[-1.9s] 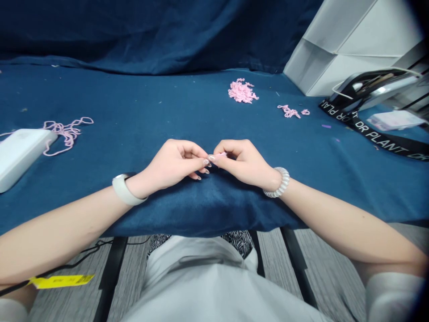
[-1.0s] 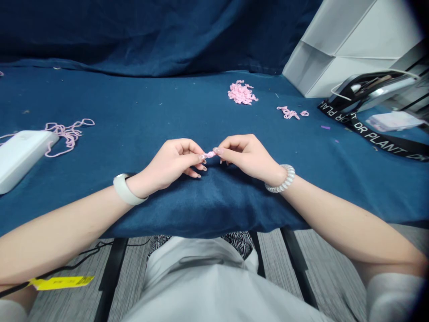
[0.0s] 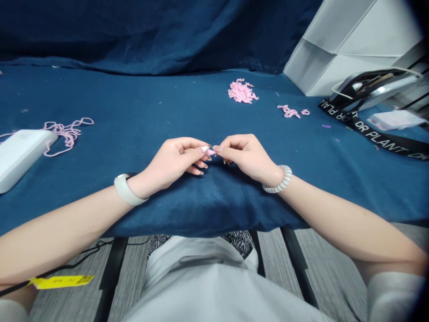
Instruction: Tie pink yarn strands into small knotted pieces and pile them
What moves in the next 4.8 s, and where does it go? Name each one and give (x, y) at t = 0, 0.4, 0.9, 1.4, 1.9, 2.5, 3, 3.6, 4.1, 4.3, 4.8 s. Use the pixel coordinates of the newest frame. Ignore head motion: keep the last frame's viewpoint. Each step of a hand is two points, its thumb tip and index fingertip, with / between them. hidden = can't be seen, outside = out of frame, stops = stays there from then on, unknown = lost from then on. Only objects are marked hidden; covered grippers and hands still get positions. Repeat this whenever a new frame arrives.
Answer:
left hand: (211, 150)/(211, 149) (211, 151)/(208, 157) (211, 157)/(207, 164) (218, 156)/(207, 164) (216, 154)/(207, 162) (211, 159)/(207, 158) (214, 159)/(208, 161) (210, 158)/(206, 162) (204, 155)/(204, 152) (209, 155)/(209, 149) (208, 152)/(205, 156)
right hand: (212, 149)/(222, 160) (213, 145)/(219, 156) (205, 160)/(215, 168) (207, 156)/(214, 168) (208, 155)/(214, 165) (209, 152)/(216, 162) (207, 155)/(211, 162) (208, 157)/(213, 165) (212, 149)/(216, 161) (209, 153)/(213, 162) (212, 147)/(217, 158)

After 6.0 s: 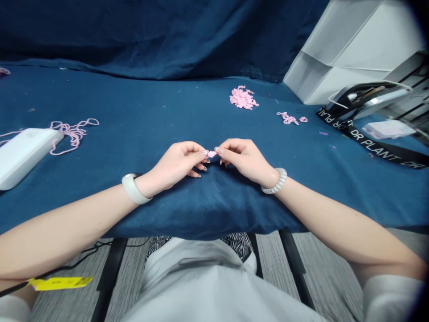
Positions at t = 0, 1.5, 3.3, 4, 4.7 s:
small knotted pink yarn piece: (212, 154) (252, 101) hidden hidden hidden
pink yarn strand: hidden hidden hidden (138, 151) (191, 140)
right hand: (214, 150)/(218, 159) (249, 105)/(258, 96) (245, 106)/(253, 99) (254, 100)/(262, 89) (233, 52)/(236, 45)

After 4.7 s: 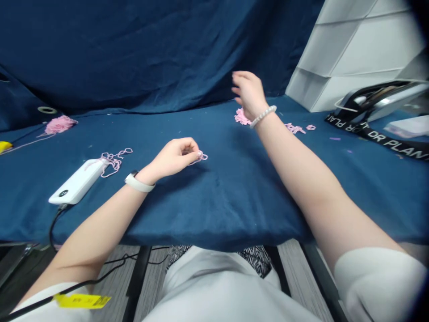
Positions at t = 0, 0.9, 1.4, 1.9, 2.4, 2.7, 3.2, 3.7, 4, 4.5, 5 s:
pink yarn strand: (200, 157) (216, 167) (227, 164) (240, 151) (244, 155) (225, 171) (222, 174) (221, 172) (223, 168) (214, 168) (234, 146)
left hand: (202, 153)/(197, 156) (212, 162)/(213, 163) (214, 159)/(217, 159) (217, 160)/(217, 167) (220, 159)/(222, 168) (228, 165)/(227, 174) (226, 170)/(223, 164) (211, 167)/(216, 162) (218, 165)/(223, 160) (206, 158)/(209, 159) (205, 159)/(207, 160)
right hand: (230, 86)/(232, 79) (219, 169)/(219, 174) (230, 162)/(230, 178) (270, 116)/(267, 133) (250, 135)/(246, 144) (223, 180)/(225, 185) (222, 185)/(223, 186) (226, 174)/(227, 176) (225, 176)/(228, 177) (226, 182)/(227, 193) (272, 120)/(267, 115)

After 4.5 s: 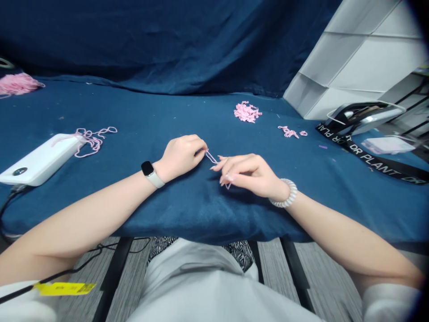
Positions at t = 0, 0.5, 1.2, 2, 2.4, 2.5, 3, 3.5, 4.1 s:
pink yarn strand: (214, 161) (237, 141) (250, 144) (235, 171) (223, 153) (219, 150) (227, 163) (228, 163) (232, 158)
left hand: (203, 150)/(206, 151) (202, 151)/(203, 152) (203, 127)/(204, 129) (229, 179)/(225, 184) (203, 124)/(206, 146) (195, 115)/(206, 142) (213, 138)/(218, 137) (219, 146)/(222, 145) (214, 141)/(216, 137)
right hand: (227, 178)/(226, 189) (278, 119)/(275, 113) (269, 129)/(269, 122) (249, 148)/(237, 139) (238, 148)/(233, 137) (235, 151)/(229, 143) (247, 138)/(247, 133) (255, 131)/(256, 123) (260, 128)/(262, 127)

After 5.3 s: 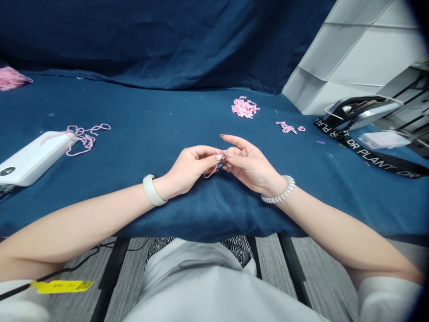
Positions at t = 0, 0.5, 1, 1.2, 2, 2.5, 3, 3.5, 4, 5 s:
pink yarn strand: (214, 168) (217, 174) (218, 175) (217, 172) (214, 165) (213, 156) (209, 161) (214, 174) (215, 171) (218, 177)
left hand: (224, 157)/(224, 157) (229, 168)/(229, 164) (230, 167)/(220, 171) (228, 161)/(218, 165) (222, 153)/(214, 156) (215, 141)/(211, 150) (216, 140)/(205, 149) (225, 155)/(216, 159) (225, 157)/(222, 151) (229, 174)/(228, 142)
right hand: (225, 156)/(222, 138) (222, 162)/(217, 140) (217, 162)/(211, 151) (222, 152)/(212, 149) (216, 156)/(214, 167) (212, 163)/(213, 175) (215, 168)/(214, 176) (220, 174)/(215, 178) (227, 167)/(221, 168) (222, 173)/(224, 173)

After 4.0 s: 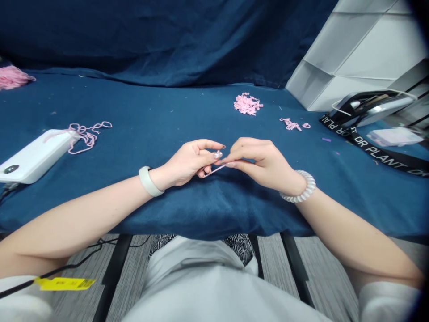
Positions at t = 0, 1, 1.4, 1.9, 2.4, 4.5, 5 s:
pink yarn strand: (216, 169) (219, 176) (219, 176) (221, 179) (219, 170) (221, 162) (222, 164)
left hand: (226, 155)/(223, 149) (230, 173)/(229, 140) (230, 174)/(227, 132) (229, 177)/(229, 133) (230, 165)/(228, 143) (230, 167)/(226, 166) (229, 167)/(226, 167)
right hand: (228, 165)/(222, 166) (222, 171)/(225, 172) (223, 174)/(227, 174) (222, 179)/(210, 172) (226, 160)/(225, 167) unknown

